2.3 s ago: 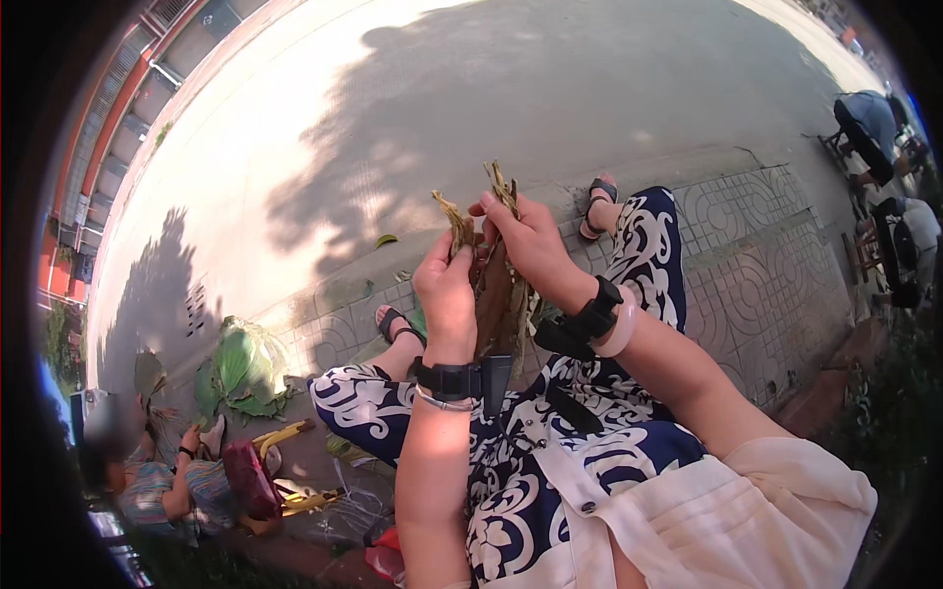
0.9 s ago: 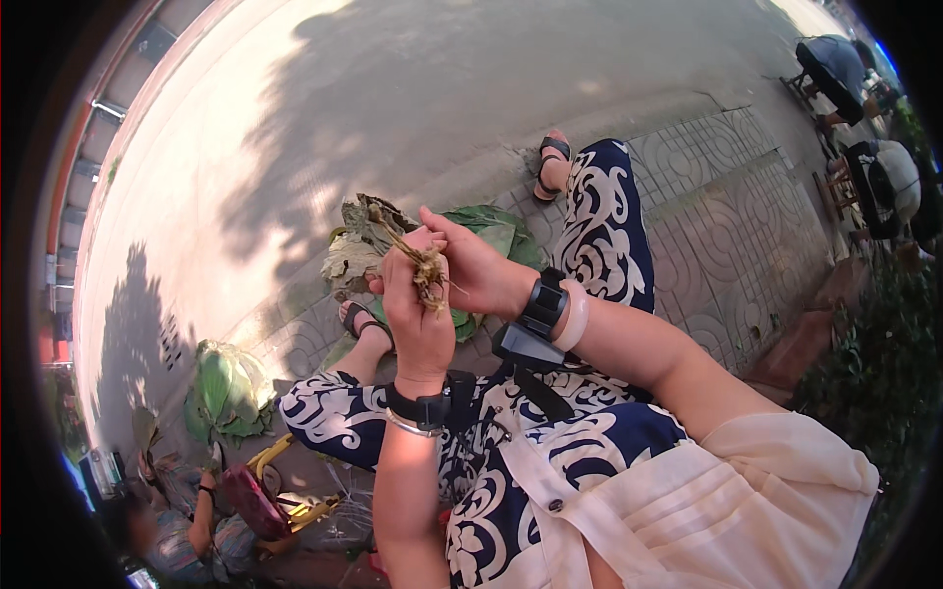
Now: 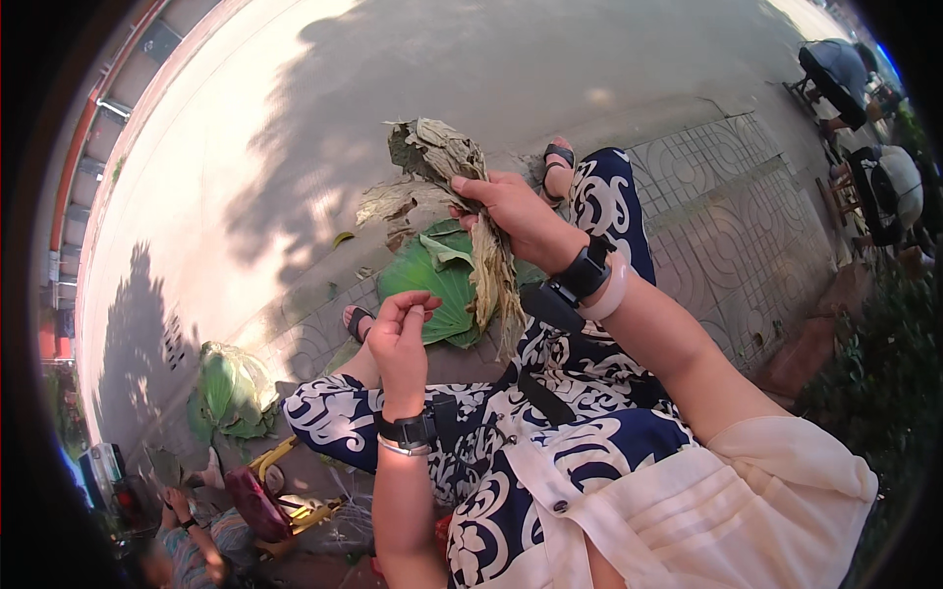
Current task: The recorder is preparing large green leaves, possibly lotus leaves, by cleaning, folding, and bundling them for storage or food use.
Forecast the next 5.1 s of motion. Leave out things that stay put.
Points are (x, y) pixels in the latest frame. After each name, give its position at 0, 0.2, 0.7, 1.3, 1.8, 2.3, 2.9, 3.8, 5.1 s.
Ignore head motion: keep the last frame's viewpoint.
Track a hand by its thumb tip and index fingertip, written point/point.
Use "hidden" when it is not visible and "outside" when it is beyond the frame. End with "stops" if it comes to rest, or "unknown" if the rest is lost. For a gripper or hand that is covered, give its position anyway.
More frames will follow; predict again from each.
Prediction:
bundle of dried leaf strips: (464, 206) (519, 138) (715, 128) (690, 244) (671, 301) (666, 273) hidden hidden hidden
folded green lotus leaf: hidden hidden hidden hidden hidden hidden hidden (485, 263) (464, 265)
left hand: (419, 305)/(426, 296) (400, 300)/(406, 290) (413, 287)/(417, 277) (427, 270)/(431, 262) (439, 254)/(444, 247) (397, 252)/(395, 246) (436, 301)/(440, 302) (415, 315)/(410, 320) (465, 305)/(466, 307)
right hand: (458, 176)/(454, 190) (525, 106)/(516, 126) (704, 121)/(701, 123) (686, 279)/(698, 265) (681, 315)/(687, 321) (670, 139)/(663, 139) (491, 341)/(500, 341) (493, 307)/(504, 309) (484, 325)/(490, 329)

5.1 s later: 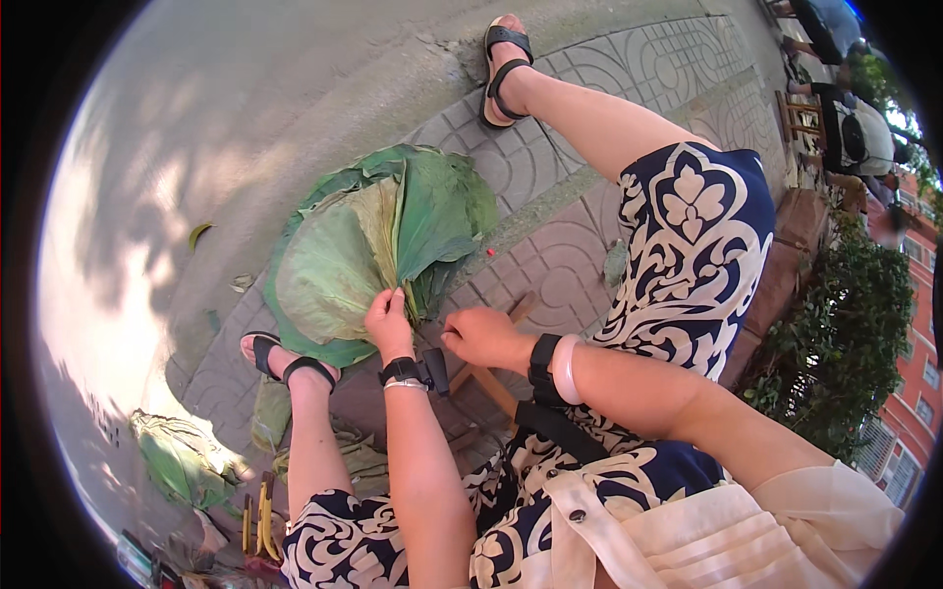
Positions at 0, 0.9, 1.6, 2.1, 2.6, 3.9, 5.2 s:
folded green lotus leaf: (380, 236) (328, 290) (311, 289) hidden hidden hidden hidden
folded green lotus leaf: (438, 218) (438, 218) (405, 215) (316, 304) (311, 302) hidden hidden
folded green lotus leaf: hidden hidden hidden (393, 226) (393, 226) (317, 305) hidden
folded green lotus leaf: hidden hidden hidden hidden hidden (403, 230) (337, 278)
left hand: (397, 292)/(396, 292) (331, 350)/(332, 344) (437, 278)/(423, 260) (343, 372)/(338, 380) (447, 260)/(441, 244) (356, 374)/(347, 371) (342, 329)/(341, 330)
right hand: (446, 340)/(452, 337) (444, 334)/(450, 332) (452, 335)/(456, 334) (445, 335)/(451, 330) (459, 341)/(463, 338) (450, 337)/(456, 333) (452, 380)/(459, 376)

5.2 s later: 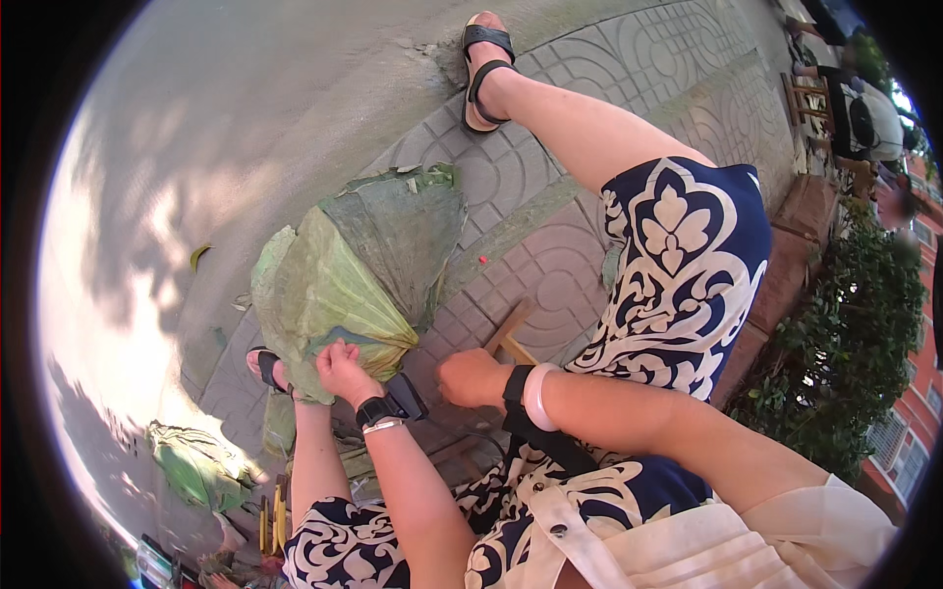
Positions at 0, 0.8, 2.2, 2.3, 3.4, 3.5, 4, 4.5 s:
folded green lotus leaf: (332, 294) (292, 322) (292, 322) (292, 322) (292, 322) (292, 322) (292, 322) hidden
dry gray-green lotus leaf: (398, 236) (393, 230) (325, 308) (334, 304) (301, 368) (324, 381) (309, 418) (436, 484)
left hand: (341, 344)/(339, 344) (405, 269)/(390, 273) (335, 326)/(335, 319) (342, 323)/(343, 316) (429, 494)/(377, 490) (453, 512)/(395, 522) (500, 548)/(467, 559) (410, 552)/(384, 528)
right hand: (448, 390)/(455, 385) (445, 376)/(455, 376) (429, 332)/(427, 301) (428, 332)/(425, 298) (400, 277)/(370, 278) (392, 289)/(364, 293) (367, 272)/(340, 286) (381, 434)/(378, 435)

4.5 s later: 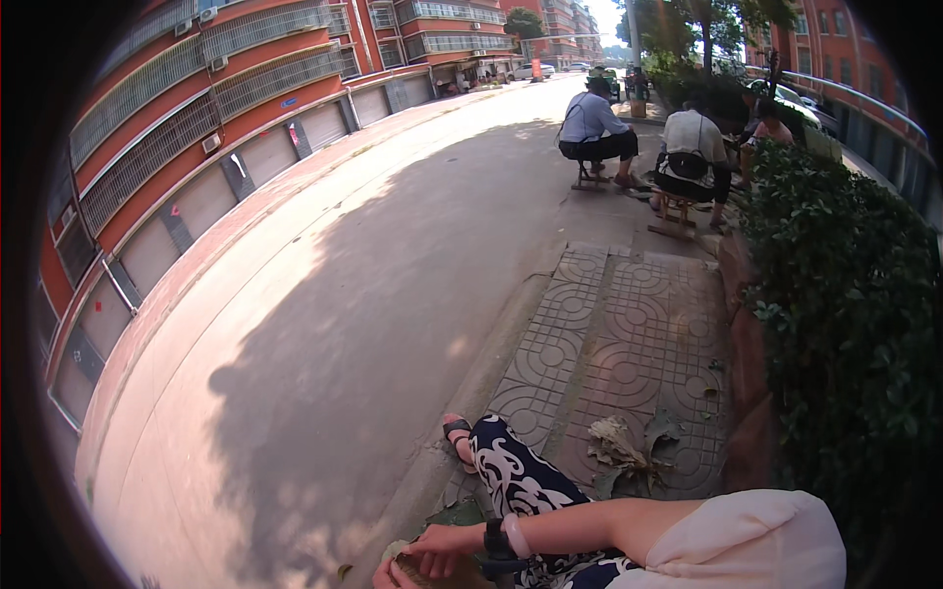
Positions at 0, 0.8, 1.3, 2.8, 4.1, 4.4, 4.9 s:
left hand: (397, 567)/(393, 563) (409, 568)/(403, 563) (412, 576)/(393, 568) (417, 572)/(405, 566) (428, 571)/(409, 561) stops
right hand: (405, 547)/(414, 566) (431, 560)/(423, 555) (428, 556)/(424, 552) (424, 567)/(424, 562) (421, 550)/(422, 546) (421, 549)/(422, 547) (419, 527)/(419, 523)

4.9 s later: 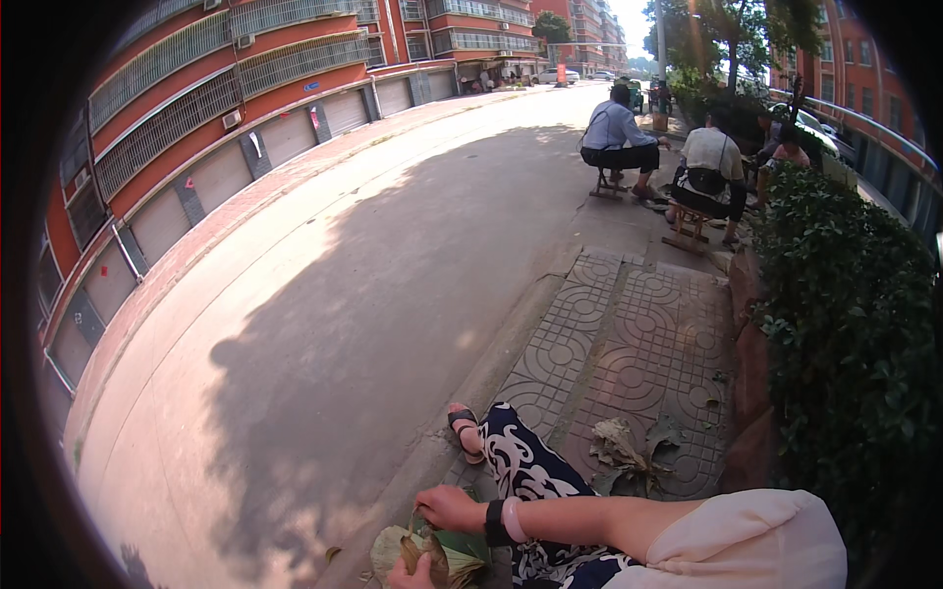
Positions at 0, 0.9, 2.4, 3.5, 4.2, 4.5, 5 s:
dry gray-green lotus leaf: (424, 560) (335, 558) (423, 557) (426, 551) (423, 555) (424, 551) (435, 559)
torn leaf strips with ribs: hidden (445, 452) (395, 532) hidden hidden hidden hidden
left hand: (434, 558)/(409, 547) (333, 581)/(327, 575) (399, 535)/(401, 536) (404, 537)/(400, 537) (408, 542)/(408, 539) stops
right hand: (420, 510)/(420, 507) (452, 409)/(450, 410) (402, 534)/(393, 531) (411, 541)/(410, 538) (415, 536)/(415, 535) (416, 533)/(417, 532) (420, 532)/(421, 531)

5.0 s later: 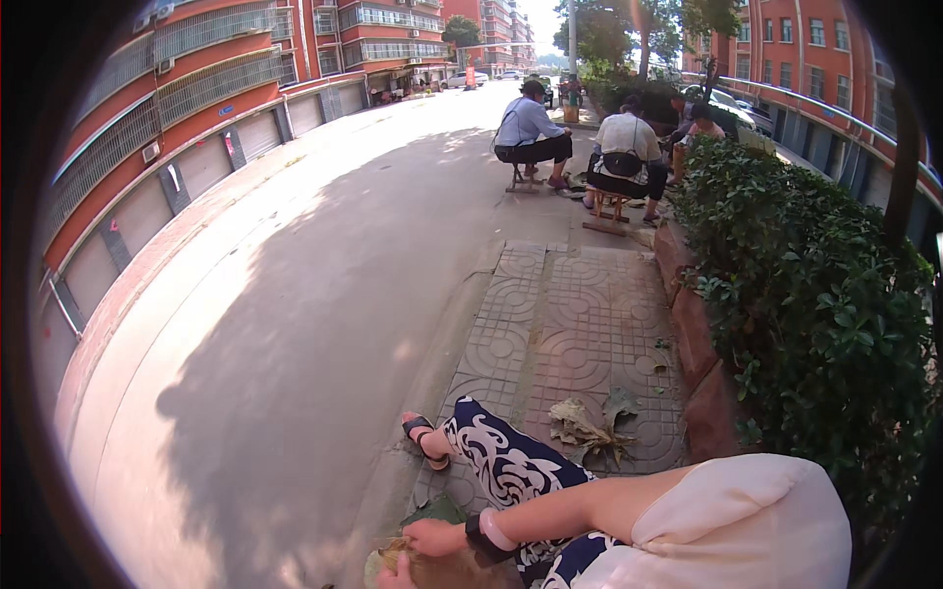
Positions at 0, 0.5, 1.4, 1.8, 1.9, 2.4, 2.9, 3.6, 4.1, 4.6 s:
dry gray-green lotus leaf: (435, 568) (442, 574) outside outside outside hidden hidden hidden hidden hidden
torn leaf strips with ribs: hidden (407, 533) (451, 524) (470, 527) (467, 534) (462, 536) (460, 541) (461, 541) (465, 535) (470, 537)
left hand: (405, 556)/(403, 559) (415, 571)/(412, 559) outside outside outside outside outside/(315, 584) outside/(333, 582) outside/(303, 588) unknown
right hand: (411, 544)/(411, 543) (404, 535)/(405, 535) (444, 496)/(450, 495) (448, 504)/(450, 506) (442, 504)/(447, 508) (426, 496)/(433, 500) (421, 505)/(429, 512) (417, 504)/(423, 511) (422, 509)/(430, 516) (414, 516)/(427, 519)

